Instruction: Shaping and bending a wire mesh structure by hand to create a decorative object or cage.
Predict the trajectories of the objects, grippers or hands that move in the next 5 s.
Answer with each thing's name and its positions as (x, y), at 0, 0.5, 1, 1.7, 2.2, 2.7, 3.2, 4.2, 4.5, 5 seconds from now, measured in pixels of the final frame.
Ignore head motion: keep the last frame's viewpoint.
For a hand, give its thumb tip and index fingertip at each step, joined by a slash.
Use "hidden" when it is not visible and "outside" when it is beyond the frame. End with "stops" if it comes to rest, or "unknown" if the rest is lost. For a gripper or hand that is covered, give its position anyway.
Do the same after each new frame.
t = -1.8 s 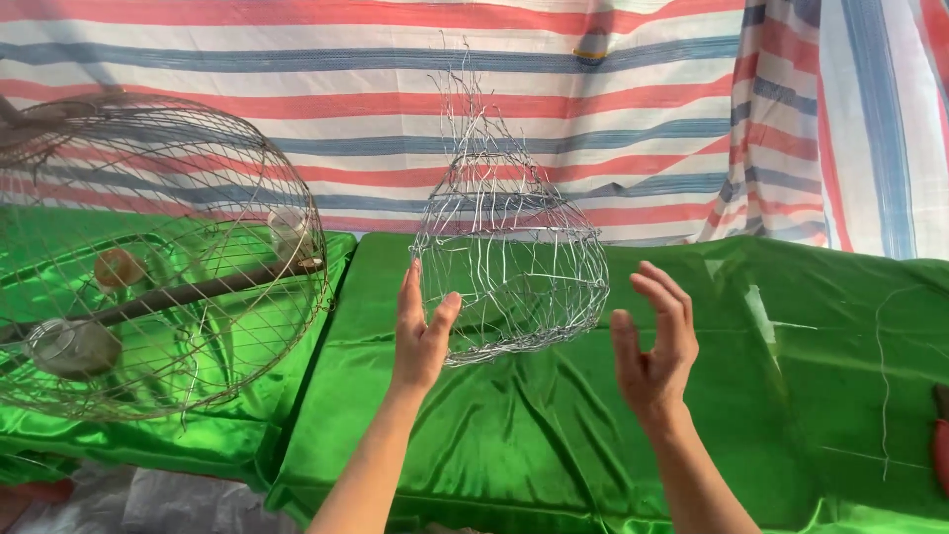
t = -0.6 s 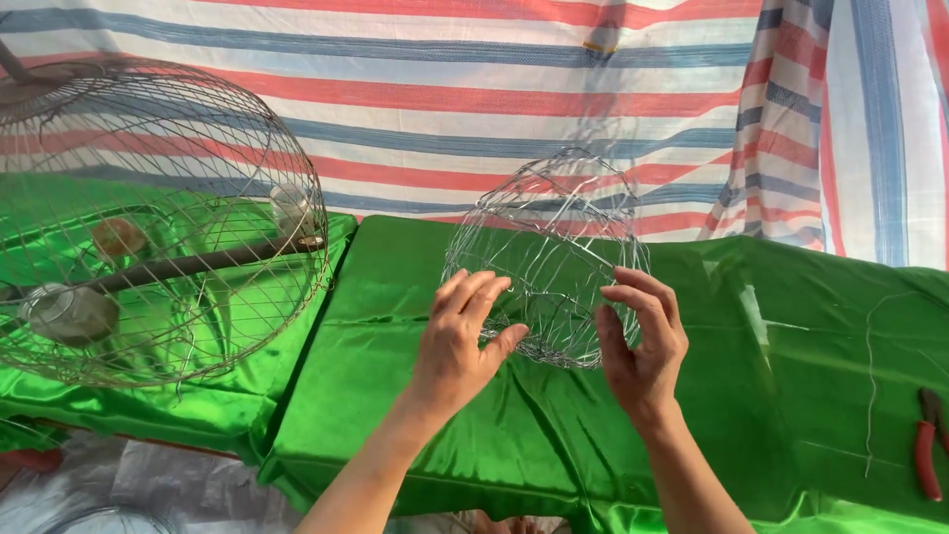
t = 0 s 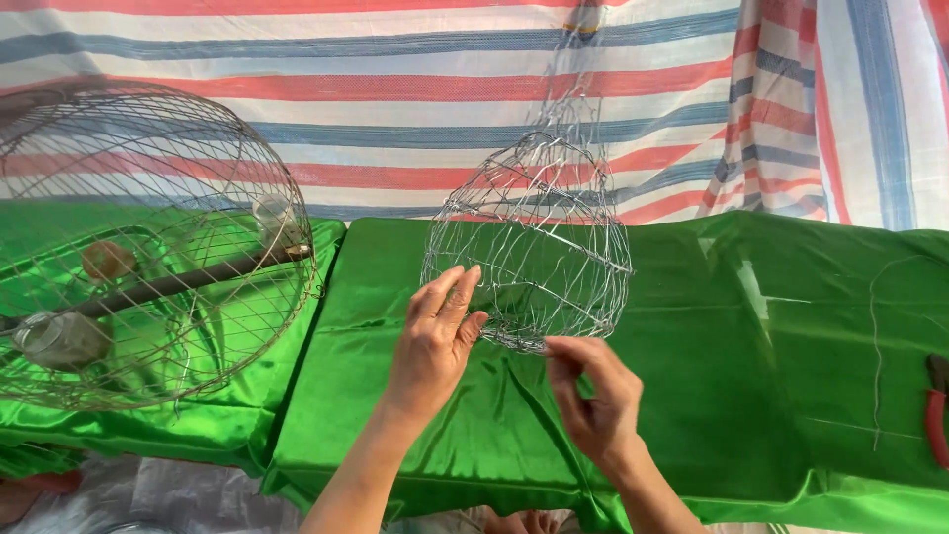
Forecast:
small silver wire cage frame: (529, 246) (517, 244) (504, 244) (495, 241) (498, 245) (500, 245) (502, 247) (504, 247) stops
left hand: (485, 317)/(477, 270) (492, 325)/(472, 284) (490, 322)/(474, 304) (481, 323)/(466, 303) (483, 326)/(467, 304) (484, 328)/(469, 309) (484, 345)/(476, 314) (486, 354)/(470, 325) (487, 352)/(471, 327) (491, 352)/(474, 336)
right hand: (556, 364)/(550, 337) (497, 332)/(508, 300) (497, 324)/(503, 319) (496, 335)/(497, 315) (493, 332)/(495, 327) (497, 332)/(495, 326) (506, 333)/(502, 329) (504, 337)/(504, 337) (506, 341)/(506, 339) (508, 341)/(516, 350)

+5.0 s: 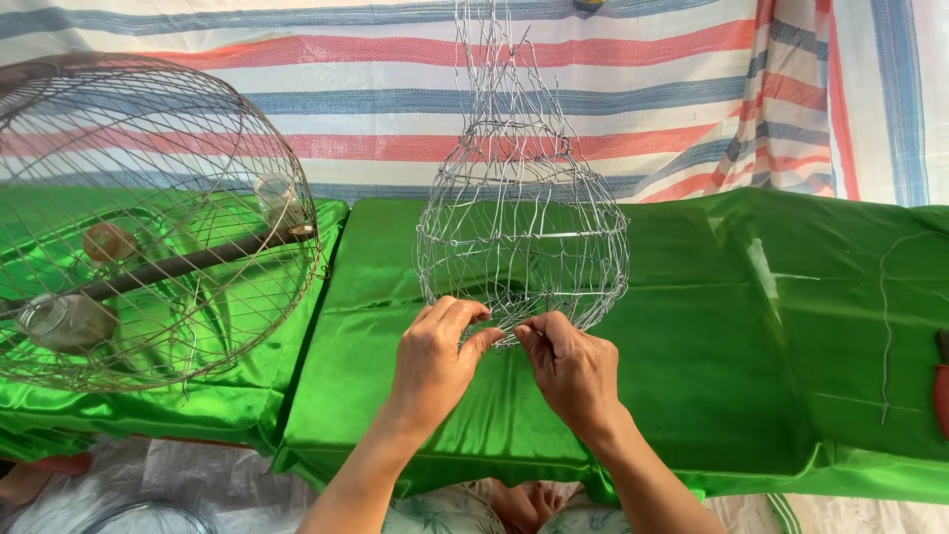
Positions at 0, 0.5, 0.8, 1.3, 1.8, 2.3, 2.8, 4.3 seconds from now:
small silver wire cage frame: (520, 234) (520, 228) (521, 229) (515, 227) (500, 239) (497, 268) (492, 272) (480, 281)
left hand: (504, 335)/(487, 318) (504, 332)/(487, 313) (491, 332)/(479, 303) (473, 325)/(463, 287) (433, 334)/(420, 298) (437, 364)/(423, 329) (428, 358)/(409, 334) (476, 356)/(456, 322)
right hand: (521, 324)/(529, 332) (527, 326)/(532, 305) (586, 324)/(625, 293) (606, 313)/(612, 292) (597, 313)/(594, 296) (564, 324)/(571, 298) (557, 334)/(568, 311) (500, 393)/(504, 369)

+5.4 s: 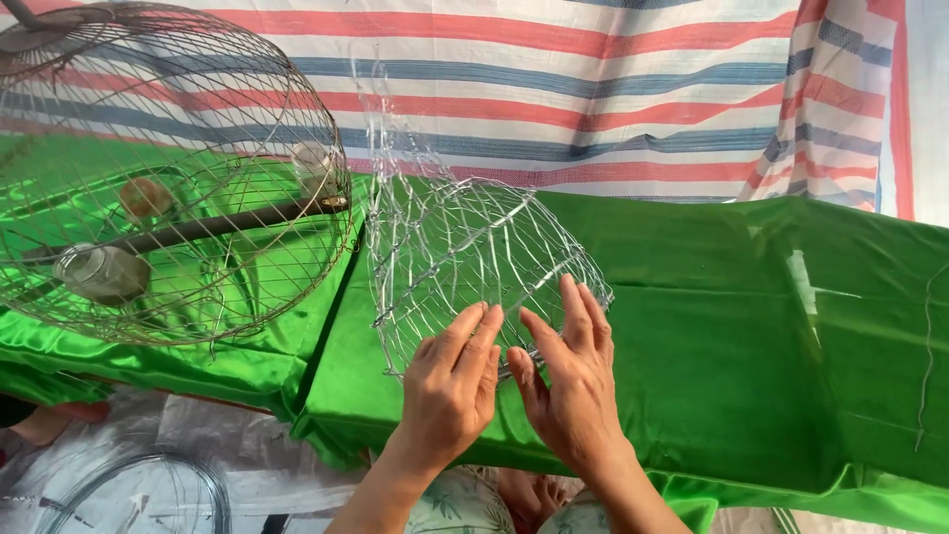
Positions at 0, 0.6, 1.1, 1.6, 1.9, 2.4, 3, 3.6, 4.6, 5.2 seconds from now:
small silver wire cage frame: (477, 274) (484, 277) (483, 279) (485, 275) (486, 276) (487, 273) (497, 278) (533, 265) (541, 271) (531, 277)
left hand: (497, 348)/(495, 310) (511, 347)/(510, 318) (511, 342)/(510, 321) (509, 339)/(511, 317) (508, 339)/(510, 317) (480, 330)/(484, 309) (480, 369)/(478, 336) (488, 333)/(464, 294) (489, 333)/(477, 304) (514, 370)/(504, 363)
right hand: (509, 352)/(522, 316) (513, 359)/(528, 345) (511, 363)/(531, 366) (530, 347)/(526, 329) (517, 358)/(527, 355) (605, 335)/(625, 300) (616, 348)/(618, 341) (609, 386)/(626, 371) (558, 312)/(537, 301) (524, 342)/(515, 334)

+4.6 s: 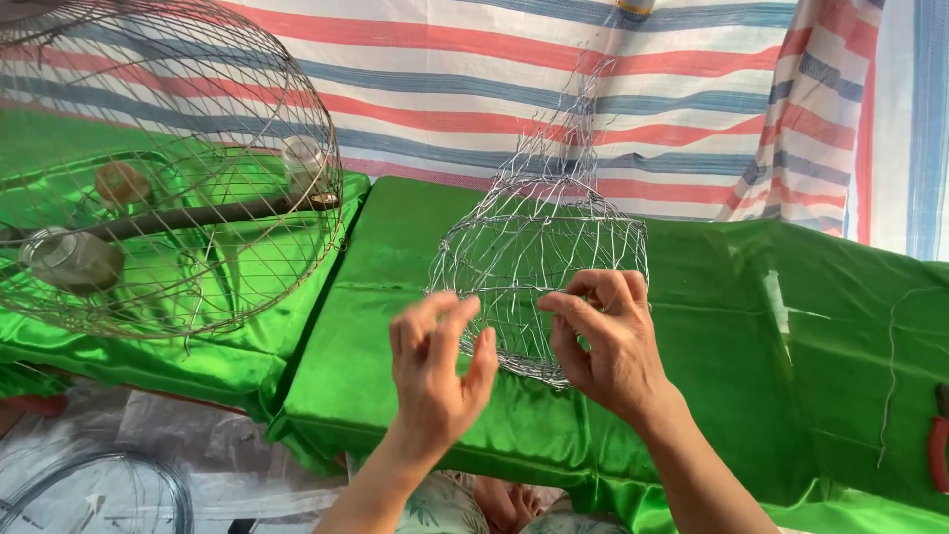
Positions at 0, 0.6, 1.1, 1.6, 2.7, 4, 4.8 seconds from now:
small silver wire cage frame: (544, 271) (535, 277) (534, 279) (536, 285) (538, 292) (561, 293) (560, 304)
left hand: (491, 330)/(481, 301) (512, 369)/(503, 361) (517, 370)/(508, 369) (516, 383)/(510, 358) (504, 376)/(500, 356) (509, 369)/(501, 359) (513, 365)/(504, 379)
right hand: (559, 313)/(539, 301) (525, 341)/(517, 333) (519, 347)/(515, 337) (521, 353)/(515, 341) (588, 356)/(621, 320) (556, 359)/(544, 334) (559, 364)/(547, 335)

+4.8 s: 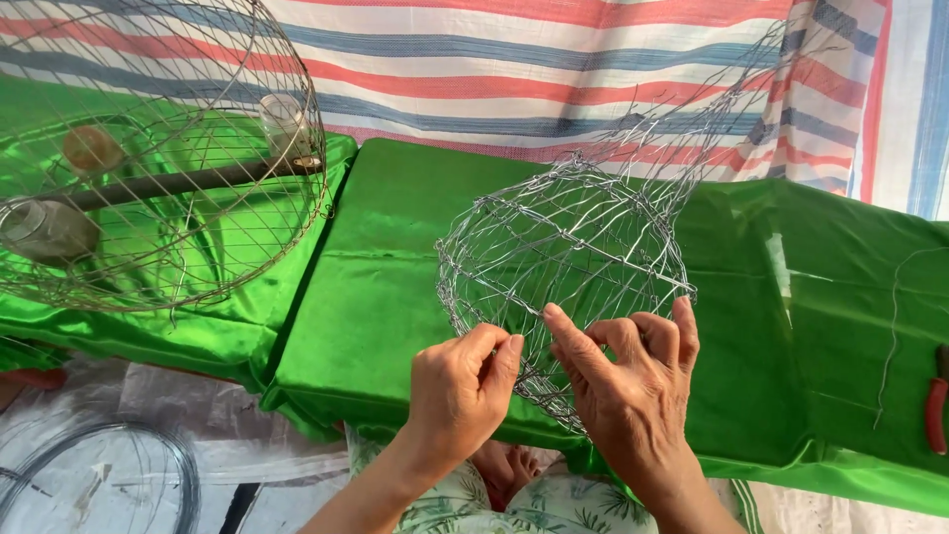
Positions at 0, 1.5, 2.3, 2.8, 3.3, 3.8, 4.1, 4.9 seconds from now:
small silver wire cage frame: (564, 279) (474, 253) (444, 254) (424, 261) (409, 264) stops
left hand: (515, 342)/(506, 357) (454, 362)/(370, 300) (432, 376)/(351, 322) (474, 391)/(427, 346) (428, 381)/(421, 369) (408, 389)/(403, 386) (406, 388)/(399, 384) (413, 363)/(409, 358)
right hand: (562, 340)/(550, 311) (581, 314)/(602, 276) (536, 359)/(546, 309) (480, 395)/(489, 346) (435, 410)/(448, 361) (420, 421)/(430, 389) (420, 423)/(425, 378) (432, 424)/(430, 370)

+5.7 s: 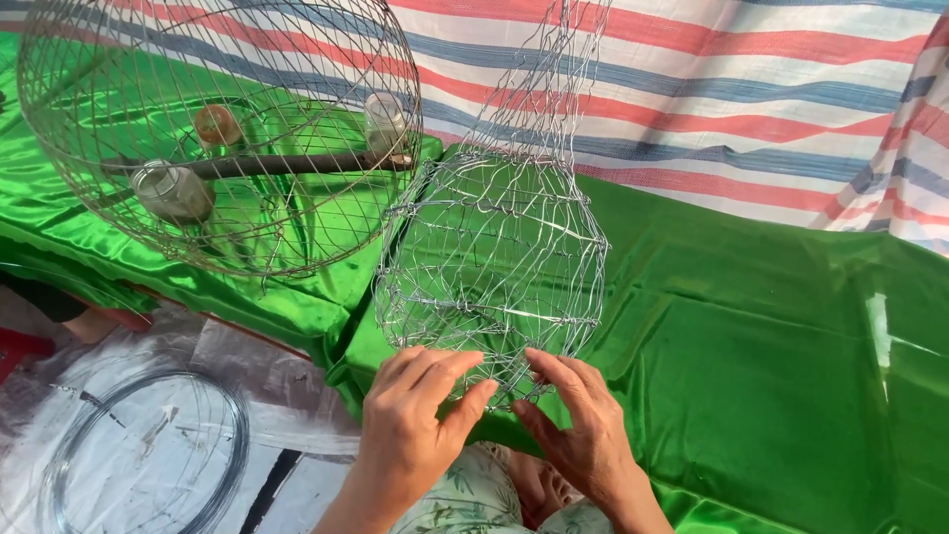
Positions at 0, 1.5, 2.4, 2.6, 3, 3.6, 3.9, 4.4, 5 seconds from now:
small silver wire cage frame: (494, 271) (495, 284) (603, 237) (589, 233) (592, 236) (602, 238) stops
left hand: (487, 385)/(478, 357) (417, 380)/(378, 312) (518, 303)/(501, 264) (514, 300)/(508, 271) (512, 291)/(510, 282) (514, 288)/(513, 286) stops
right hand: (517, 410)/(531, 353) (569, 378)/(578, 332) (714, 314)/(675, 313) (690, 298)/(657, 306) (665, 298)/(647, 303) (658, 308)/(644, 306) (659, 309)/(645, 307) (665, 310)/(650, 307) (678, 307)/(647, 307)

